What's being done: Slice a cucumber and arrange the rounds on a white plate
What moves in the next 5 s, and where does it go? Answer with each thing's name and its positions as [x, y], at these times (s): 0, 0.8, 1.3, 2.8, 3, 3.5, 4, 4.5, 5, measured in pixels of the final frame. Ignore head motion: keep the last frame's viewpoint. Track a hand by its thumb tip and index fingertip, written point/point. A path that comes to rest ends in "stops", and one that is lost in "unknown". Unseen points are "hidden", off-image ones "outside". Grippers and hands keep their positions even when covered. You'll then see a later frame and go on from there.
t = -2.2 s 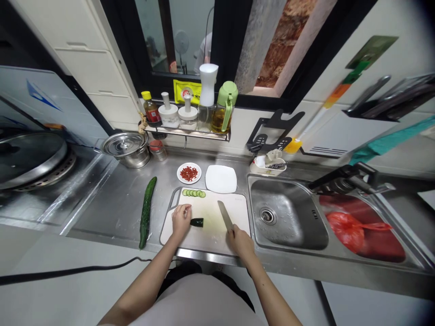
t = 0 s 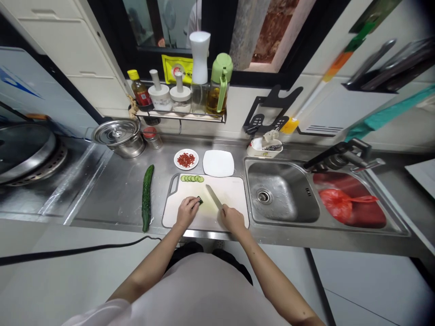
kitchen knife: [215, 198] [203, 199] [201, 197] [201, 198] [200, 197] stops
right hand: [224, 210]/[224, 211] [213, 211]/[213, 212] [211, 209]/[210, 209] [210, 210]/[209, 210] [210, 209]/[209, 209] [208, 207]/[207, 206] [208, 207]/[207, 206] [206, 204]/[204, 204] [208, 207]/[206, 207]

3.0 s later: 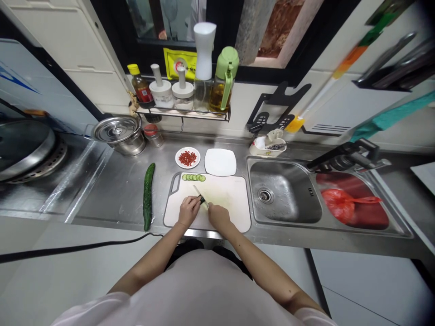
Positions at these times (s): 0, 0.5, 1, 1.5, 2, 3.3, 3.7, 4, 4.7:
kitchen knife: [201, 197] [200, 195] [200, 194] [199, 193] [200, 195] [201, 196] [208, 202] [212, 202] [217, 208]
left hand: [198, 202]/[201, 197] [199, 202]/[201, 198] [199, 202]/[201, 198] [199, 202]/[201, 198] [199, 202]/[201, 197] [199, 202]/[201, 198] [195, 198]/[195, 191] [204, 196]/[205, 190] [215, 210]/[219, 209]
right hand: [212, 209]/[210, 209] [210, 207]/[208, 206] [210, 206]/[208, 206] [208, 204]/[206, 203] [210, 207]/[208, 206] [213, 210]/[210, 208] [217, 214]/[217, 215] [224, 215]/[222, 213] [224, 215]/[221, 213]

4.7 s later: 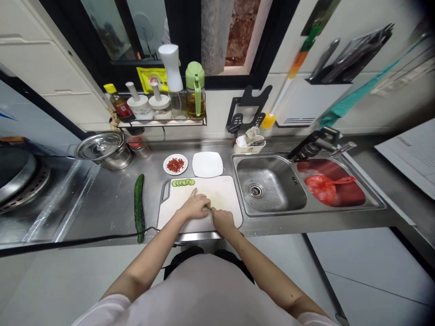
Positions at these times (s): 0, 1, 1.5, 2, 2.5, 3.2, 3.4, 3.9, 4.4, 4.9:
kitchen knife: [209, 208] [204, 201] [204, 201] [204, 201] [204, 201] [204, 201] [203, 198] [195, 200] stops
round cucumber slice: [205, 209] [192, 182] stops
left hand: [206, 210]/[210, 209] [190, 181]/[191, 178] [193, 179]/[194, 175] [190, 177]/[190, 177] [175, 197]/[177, 194] [188, 205]/[191, 201] stops
right hand: [216, 214]/[213, 212] [218, 211]/[216, 212] [217, 211]/[215, 212] [217, 211]/[215, 213] [217, 211]/[216, 212] [215, 211]/[216, 211] [212, 208]/[214, 210] [204, 210]/[206, 211] stops

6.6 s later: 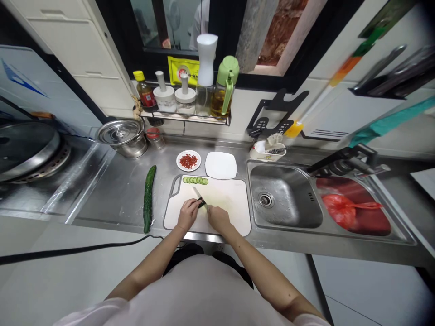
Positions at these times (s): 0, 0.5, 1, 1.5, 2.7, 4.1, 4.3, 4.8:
kitchen knife: [201, 199] [201, 199] [200, 197] [199, 196] [210, 202] [233, 203] stops
round cucumber slice: hidden hidden hidden hidden [214, 211] [222, 203] [222, 201] [209, 182]
left hand: [197, 205]/[202, 201] [197, 205]/[202, 201] [197, 205]/[202, 201] [197, 205]/[202, 201] [196, 200]/[197, 194] [219, 202]/[221, 201] [219, 199]/[221, 198] [206, 181]/[208, 179]
right hand: [210, 210]/[210, 212] [209, 210]/[209, 211] [208, 209]/[208, 210] [207, 206]/[206, 207] [221, 214]/[220, 215] [240, 219]/[239, 220] stops

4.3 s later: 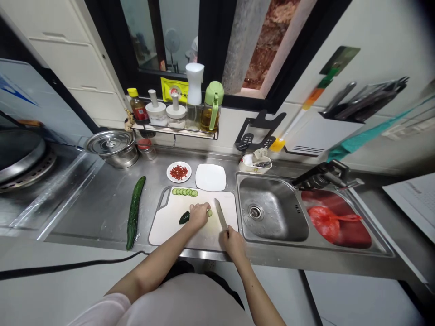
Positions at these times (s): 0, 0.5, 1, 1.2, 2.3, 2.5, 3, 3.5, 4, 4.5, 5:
short cucumber end piece: [184, 218] [184, 218] [184, 218] [184, 218] [165, 190] [165, 189] [165, 191] stops
round cucumber slice: [209, 213] [197, 194] [197, 194] [198, 194] [197, 193] [197, 193] [197, 193] [197, 193] [197, 193] [196, 193] [194, 200]
left hand: [207, 211]/[209, 210] [194, 192]/[197, 190] [194, 191]/[195, 192] [194, 190]/[194, 191] [169, 193]/[162, 185] [169, 191]/[162, 184] [170, 194]/[159, 185] [192, 200]/[191, 196] [196, 194]/[196, 191] [196, 194]/[198, 194] [193, 200]/[193, 199]

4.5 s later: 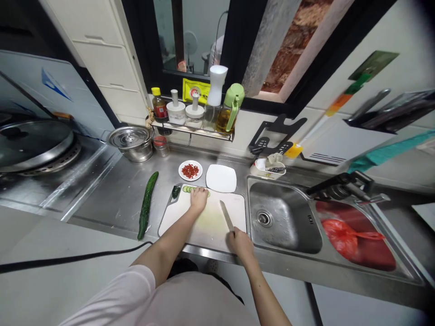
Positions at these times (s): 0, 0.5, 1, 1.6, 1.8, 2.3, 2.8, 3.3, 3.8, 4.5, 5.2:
kitchen knife: [226, 216] [228, 216] [212, 218] [206, 221] [206, 220] [205, 219] [203, 219] [203, 216] [207, 224] [214, 229] [215, 226]
round cucumber slice: [206, 193] [204, 200] [195, 207] [195, 208] [195, 208] [195, 208] [195, 208] [195, 208] [195, 207] [196, 207] [187, 196]
left hand: [206, 193]/[208, 194] [203, 199]/[203, 199] [190, 208]/[192, 203] [190, 206]/[190, 203] [191, 206]/[190, 203] [191, 206]/[190, 203] [191, 205]/[190, 202] [191, 205]/[190, 202] [192, 208]/[190, 203] [192, 208]/[194, 205] [182, 196]/[185, 193]
right hand: [234, 233]/[232, 233] [234, 232]/[233, 234] [221, 230]/[222, 233] [215, 232]/[216, 236] [215, 233]/[216, 235] [214, 231]/[213, 232] [215, 231]/[213, 232] [214, 229]/[212, 230] [219, 238]/[217, 239] [223, 242]/[222, 244] [225, 240]/[224, 243]

